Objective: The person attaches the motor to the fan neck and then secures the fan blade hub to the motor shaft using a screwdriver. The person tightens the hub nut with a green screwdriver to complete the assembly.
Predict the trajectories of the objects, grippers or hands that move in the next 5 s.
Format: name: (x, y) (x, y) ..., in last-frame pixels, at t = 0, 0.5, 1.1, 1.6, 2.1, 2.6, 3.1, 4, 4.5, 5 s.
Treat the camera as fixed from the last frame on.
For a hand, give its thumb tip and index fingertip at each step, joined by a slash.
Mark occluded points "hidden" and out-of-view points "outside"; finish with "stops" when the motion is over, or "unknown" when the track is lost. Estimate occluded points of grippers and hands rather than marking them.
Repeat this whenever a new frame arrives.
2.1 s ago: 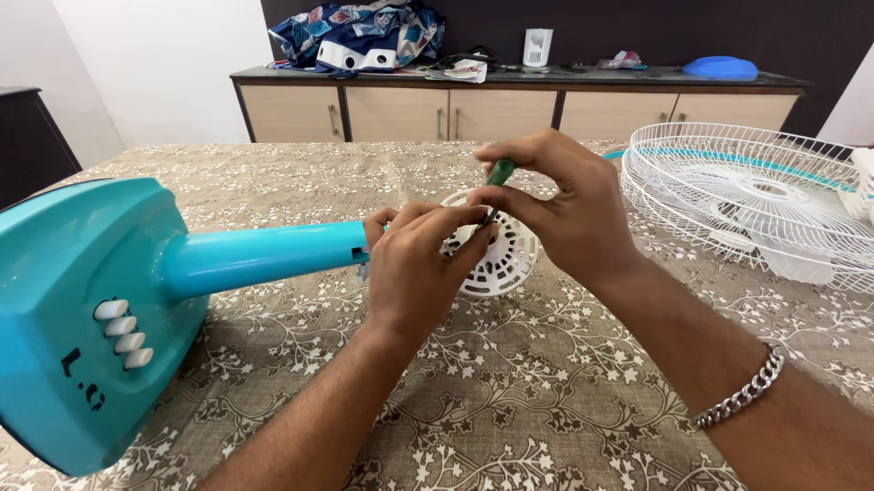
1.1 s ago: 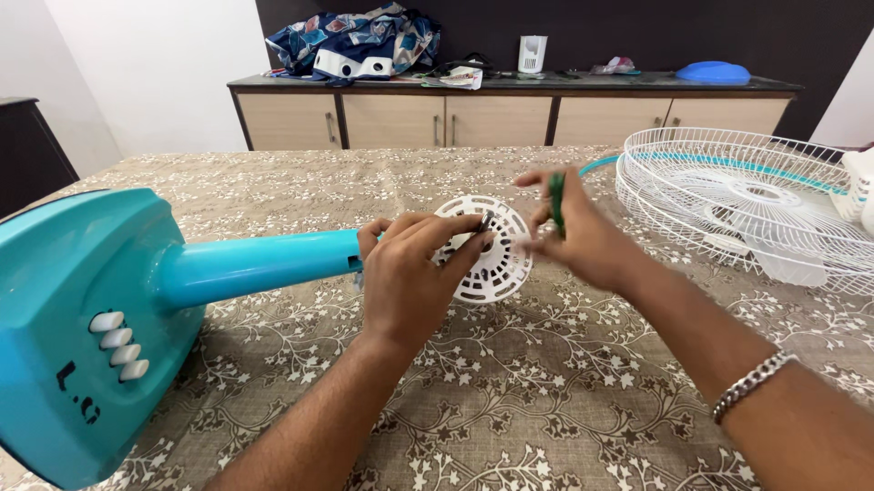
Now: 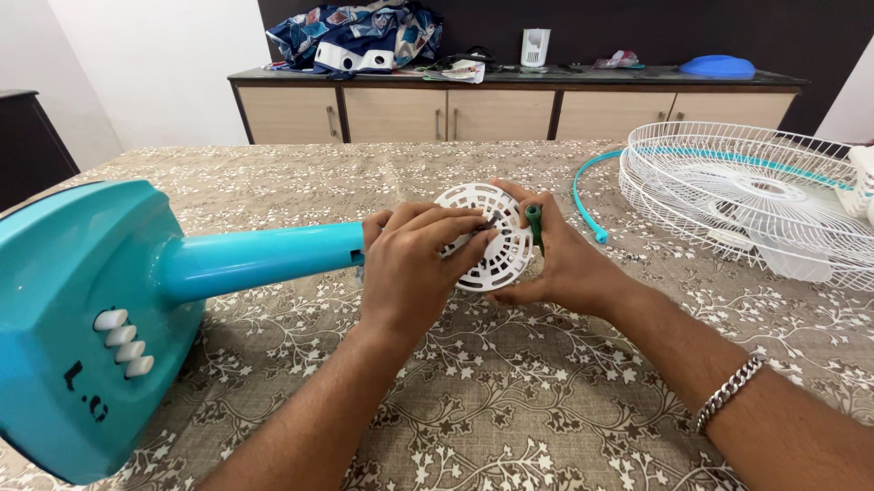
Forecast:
green screwdriver: (537, 228) (561, 227) (591, 285) stops
right hand: (492, 305)/(500, 182) (523, 250)/(532, 208) (626, 255)/(622, 249) (642, 261)/(638, 258) (644, 251)/(647, 251) (516, 237)/(505, 238) (499, 255)/(488, 250) (494, 252)/(490, 253) (496, 257)/(498, 252) (490, 268)/(496, 255)

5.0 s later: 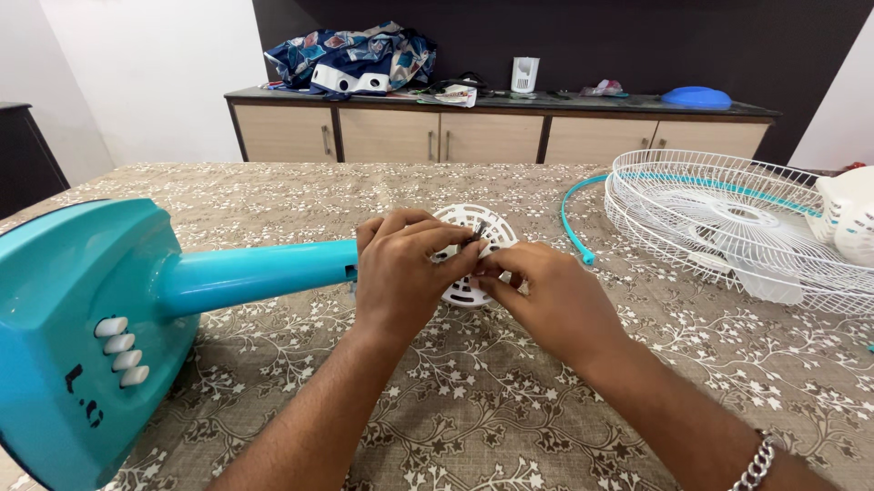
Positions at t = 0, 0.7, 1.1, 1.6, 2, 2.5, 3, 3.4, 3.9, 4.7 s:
right hand: (481, 287)/(488, 275) (478, 293)/(483, 286) (482, 298)/(488, 293) (477, 287)/(482, 286) (473, 285)/(483, 284) (468, 283)/(487, 283) (468, 284)/(482, 277) (525, 246)/(531, 255) (616, 279)/(618, 266) (624, 253)/(630, 256)

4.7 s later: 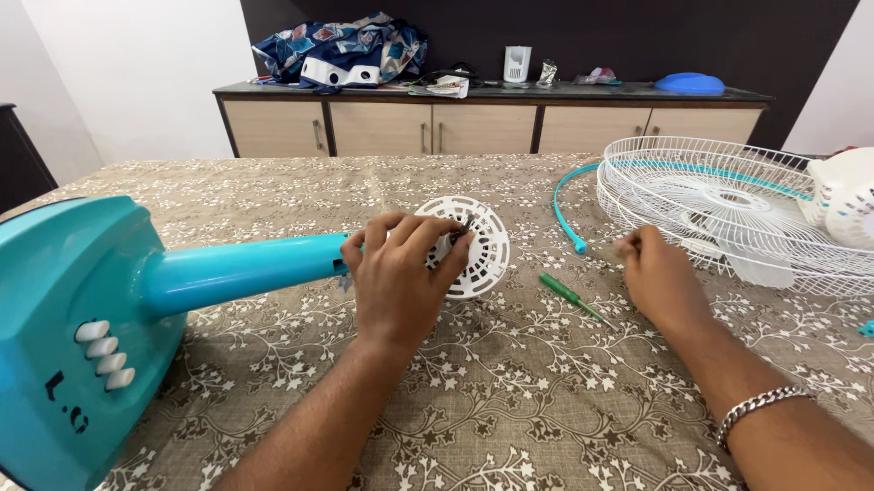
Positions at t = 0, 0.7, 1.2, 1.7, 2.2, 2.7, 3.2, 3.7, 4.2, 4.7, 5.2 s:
right hand: (615, 242)/(622, 244) (527, 242)/(516, 239) (511, 247)/(502, 245) (523, 232)/(510, 217) (495, 248)/(489, 235) (481, 250)/(484, 237) (480, 259)/(481, 245) (483, 255)/(484, 242) (481, 252)/(484, 238) (480, 253)/(483, 244) (478, 249)/(489, 246)

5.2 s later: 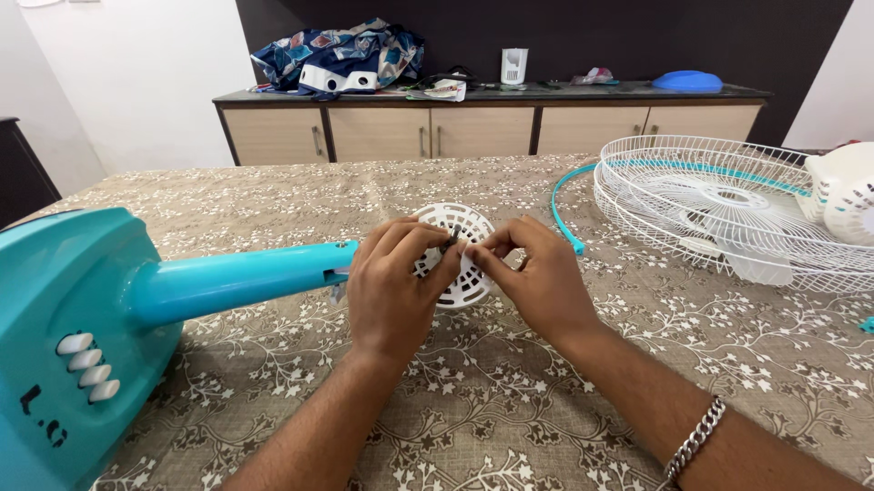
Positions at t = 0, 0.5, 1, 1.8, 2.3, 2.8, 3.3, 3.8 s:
left hand: (463, 250)/(443, 243) (462, 251)/(445, 243) (460, 249)/(440, 241) (459, 249)/(418, 233) (456, 251)/(420, 247) (459, 251)/(405, 222) stops
right hand: (471, 253)/(482, 249) (471, 256)/(477, 249) (549, 220)/(561, 223) (598, 270)/(602, 267) (598, 269)/(610, 268) (582, 242)/(571, 236) (522, 229)/(527, 217) (456, 248)/(449, 211)

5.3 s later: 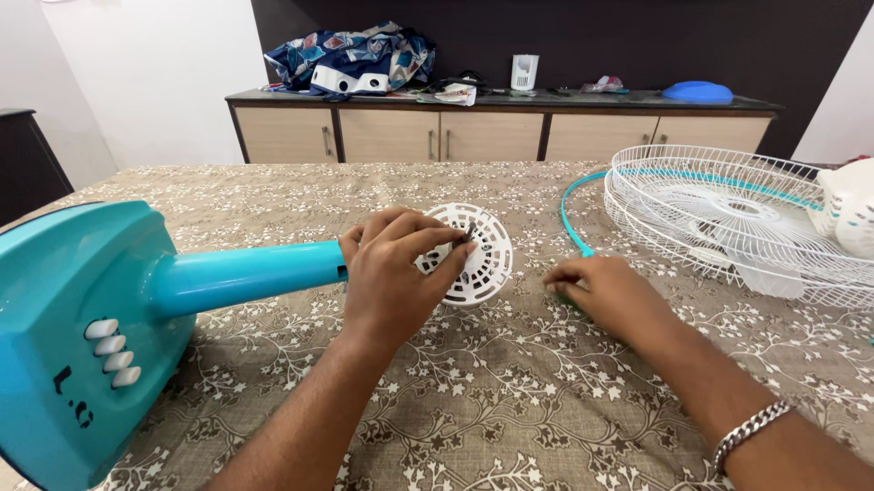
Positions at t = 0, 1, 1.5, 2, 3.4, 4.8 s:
green screwdriver: (567, 299) (575, 179) (512, 188) (506, 187) (469, 209) (478, 198)
right hand: (556, 289)/(548, 286) (570, 177)/(569, 168) (517, 174)/(525, 161) (504, 182)/(516, 165) (466, 191)/(451, 160) (462, 212)/(459, 177)

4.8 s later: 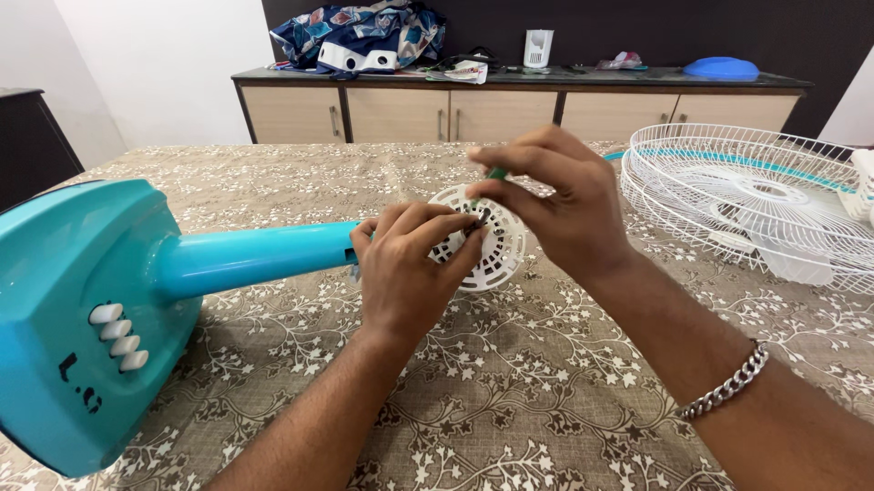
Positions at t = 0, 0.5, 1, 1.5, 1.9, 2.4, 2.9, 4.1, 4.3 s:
green screwdriver: (493, 177) (492, 179) (488, 172) (491, 171) (488, 175) (489, 176) (476, 184) (472, 183) (474, 174)
right hand: (477, 192)/(474, 154) (492, 172)/(481, 131) (490, 175)/(477, 127) (498, 172)/(491, 132) (492, 183)/(474, 137) (488, 184)/(486, 155) (476, 196)/(464, 149) (461, 192)/(448, 164) (461, 187)/(454, 147)

